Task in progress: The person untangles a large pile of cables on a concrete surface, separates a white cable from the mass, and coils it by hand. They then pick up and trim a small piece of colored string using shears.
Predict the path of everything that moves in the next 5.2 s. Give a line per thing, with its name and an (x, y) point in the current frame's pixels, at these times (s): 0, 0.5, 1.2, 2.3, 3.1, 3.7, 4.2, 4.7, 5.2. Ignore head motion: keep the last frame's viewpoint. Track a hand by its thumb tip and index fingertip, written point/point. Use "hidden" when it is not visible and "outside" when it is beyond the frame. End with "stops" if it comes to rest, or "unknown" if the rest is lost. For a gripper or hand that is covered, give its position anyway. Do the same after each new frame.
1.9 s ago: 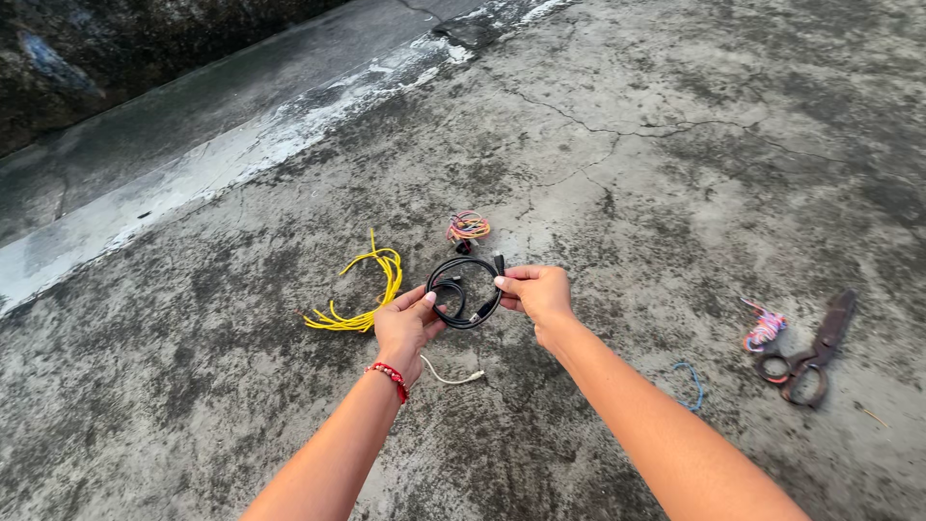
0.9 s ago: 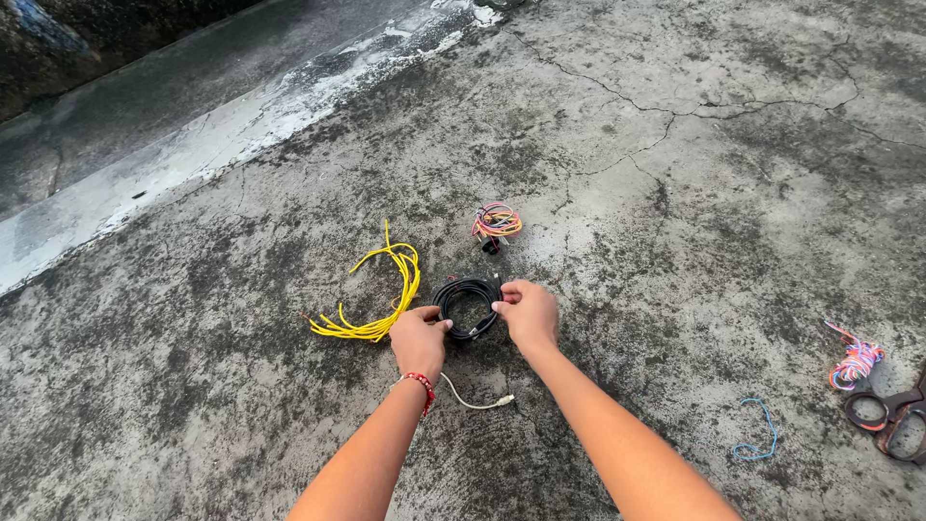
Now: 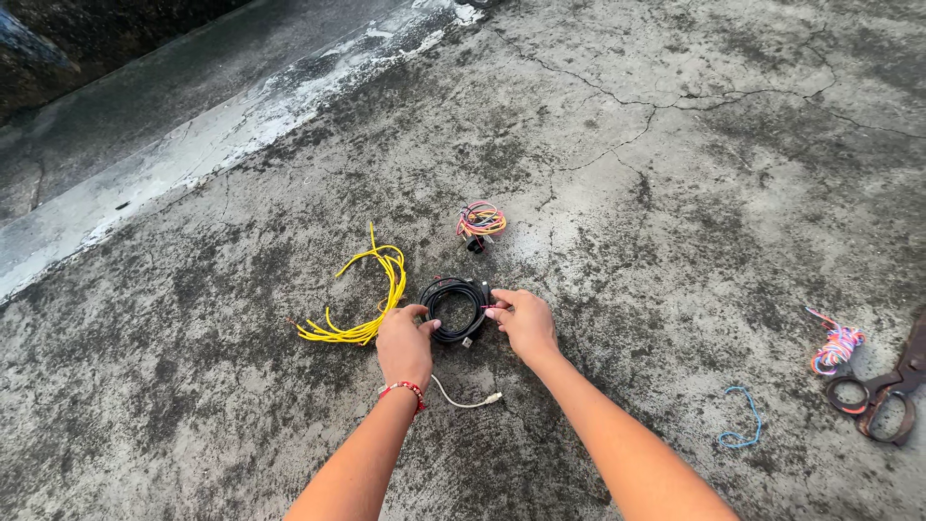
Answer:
left hand: (436, 323)/(424, 314) (512, 330)/(481, 291) (808, 442)/(737, 362) outside unknown
right hand: (488, 312)/(493, 292) (531, 338)/(544, 299) (803, 438)/(806, 382) outside unknown

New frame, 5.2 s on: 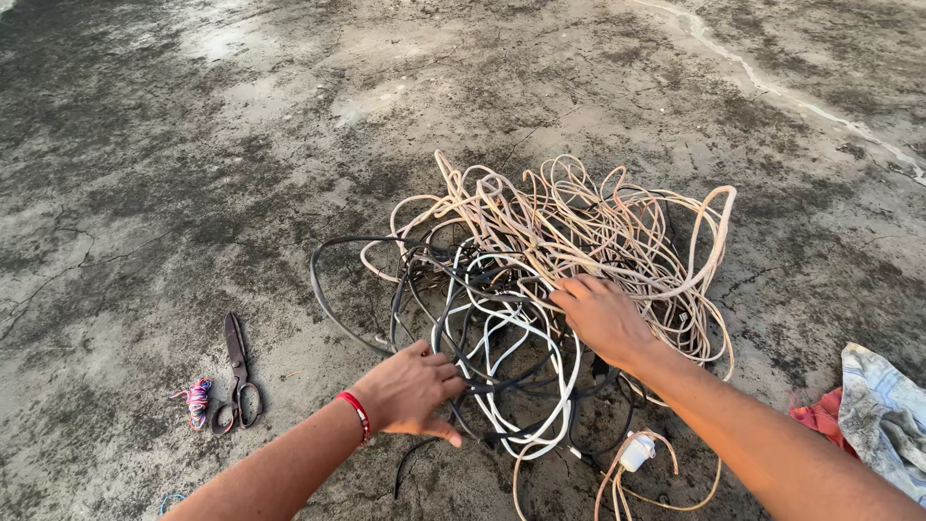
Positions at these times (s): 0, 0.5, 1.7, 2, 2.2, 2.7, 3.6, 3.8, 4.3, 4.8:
beige cable with white socket: (621, 470) (621, 470) (606, 503) (612, 504) (608, 494) (587, 461) (587, 389) (582, 379) (553, 369) (556, 371)
left hand: (458, 440)/(446, 388) (460, 367)/(445, 341) (408, 398)/(431, 369) (435, 430)/(479, 401) (456, 465)/(503, 433) (511, 478)/(506, 464) (535, 376)/(536, 400) (528, 374)/(523, 384) (498, 417)/(509, 409) (473, 380)/(480, 365)
right hand: (570, 318)/(555, 297) (557, 348)/(547, 324) (624, 496)/(620, 487) (630, 488)/(616, 477) (629, 480)/(618, 469) (622, 449)/(602, 433) (591, 346)/(581, 377) (590, 335)/(582, 367) (581, 307)/(577, 364) (585, 325)/(575, 366)

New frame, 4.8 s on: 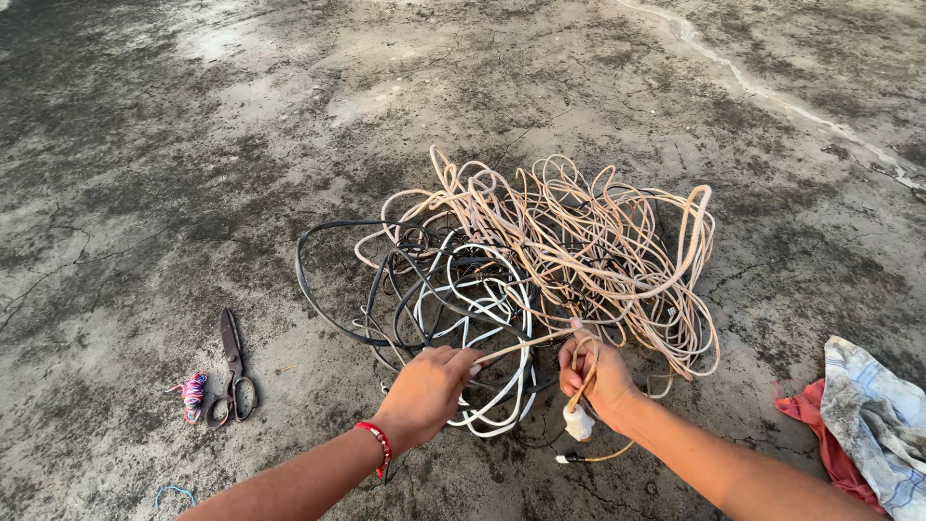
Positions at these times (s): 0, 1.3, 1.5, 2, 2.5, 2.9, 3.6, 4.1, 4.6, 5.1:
beige cable with white socket: (550, 365) (504, 372) (501, 367) (518, 350) (519, 367) (490, 352) (481, 332) (469, 340) (512, 356) (501, 344)
left hand: (469, 372)/(476, 358) (492, 351)/(479, 378) (496, 352)/(474, 377) (458, 318)/(473, 363) (483, 281)/(480, 309) (518, 267)/(507, 254) (518, 354)/(497, 327) (521, 375)/(489, 367) (532, 379)/(507, 367) (504, 313)/(490, 316)
right hand: (579, 320)/(569, 360) (529, 300)/(520, 304) (527, 306)/(522, 315) (553, 290)/(557, 307) (548, 303)/(540, 336) (472, 388)/(485, 396) (497, 418)/(495, 402) (530, 380)/(512, 338) (513, 391)/(506, 348) (503, 341)/(513, 330)

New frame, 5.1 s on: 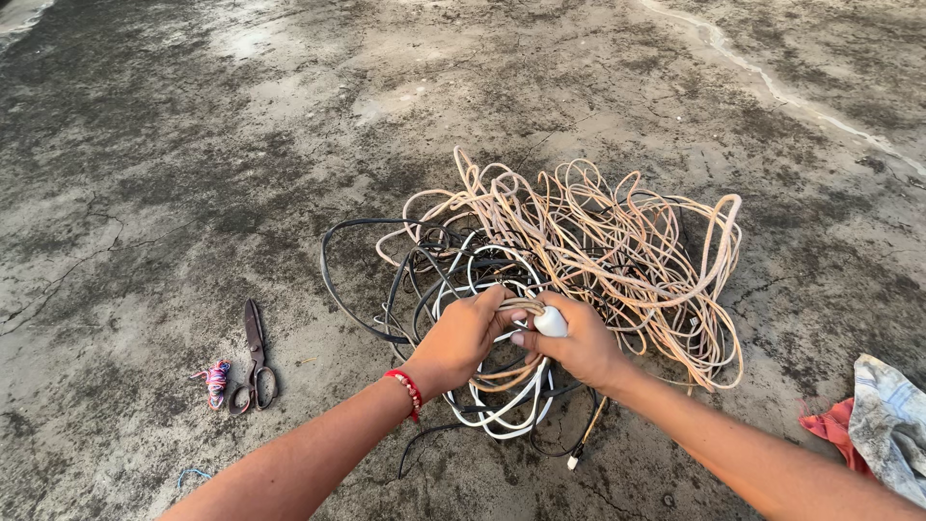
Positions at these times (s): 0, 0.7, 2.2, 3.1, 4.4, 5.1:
beige cable with white socket: (514, 343) (464, 369) (410, 372) (407, 363) (343, 388) (299, 408)
left hand: (517, 312)/(503, 314) (469, 329)/(466, 346) (368, 338)/(376, 354) (384, 348)/(379, 319) (307, 368)/(319, 374) (203, 456)/(201, 454)
right hand: (515, 340)/(526, 329) (476, 341)/(464, 343) (414, 332)/(413, 363) (399, 332)/(399, 349) (332, 361)/(334, 359) (297, 378)/(299, 378)

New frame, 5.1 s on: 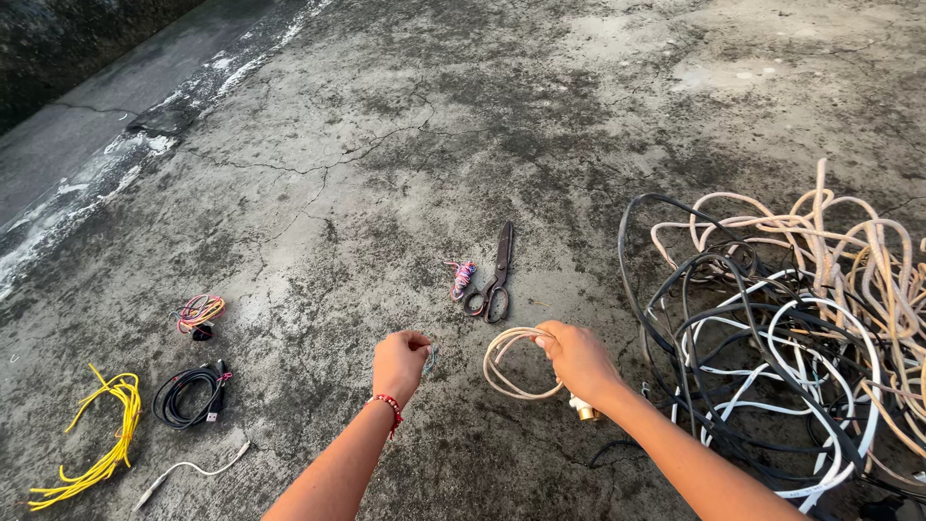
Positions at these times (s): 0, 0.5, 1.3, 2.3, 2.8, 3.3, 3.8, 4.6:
beige cable with white socket: (527, 365) (515, 365) (526, 361) (574, 363) (570, 370) (561, 387) (570, 393) (583, 373)
short blue string: (431, 359) (427, 350) (453, 340) (578, 355) (588, 355) (582, 368) (584, 362) hidden
left hand: (428, 349)/(425, 345) (430, 378)/(422, 370) (454, 334)/(452, 341) (567, 359)/(559, 361) (556, 350)/(563, 353) (552, 366)/(561, 368) (573, 335)/(568, 340) (567, 381)/(571, 375)
right hand: (538, 338)/(535, 337) (527, 341)/(525, 337) (536, 341)/(532, 336) (575, 341)/(571, 336) (590, 353)/(578, 344) (581, 370)/(567, 362) (578, 375)/(576, 367) (594, 349)/(589, 355)

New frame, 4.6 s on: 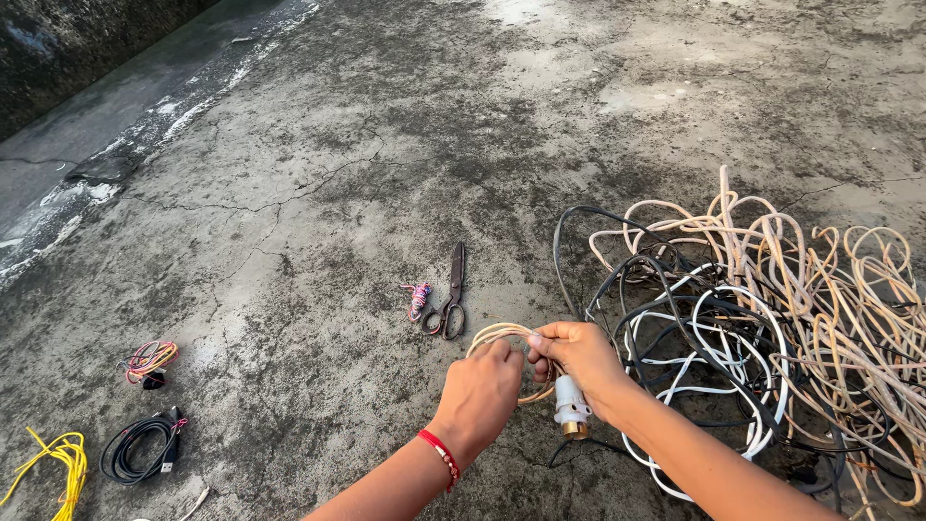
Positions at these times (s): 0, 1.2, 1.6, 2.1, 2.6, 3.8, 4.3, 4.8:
beige cable with white socket: (524, 365) (517, 376) (518, 369) (546, 373) (565, 380) (579, 373) (576, 373) (565, 375)
left hand: (510, 373)/(513, 368) (522, 365)/(532, 360) (515, 341)/(511, 343) (531, 332)/(520, 347) (551, 356)/(554, 366) (576, 354)/(575, 366) (575, 356)/(572, 370) (561, 370)/(555, 377)
right hand: (532, 341)/(529, 348) (533, 359)/(523, 357) (529, 363)/(526, 352) (534, 361)/(531, 350) (568, 373)/(565, 371) (588, 357)/(587, 343) (591, 366)/(587, 354) (568, 382)/(577, 367)

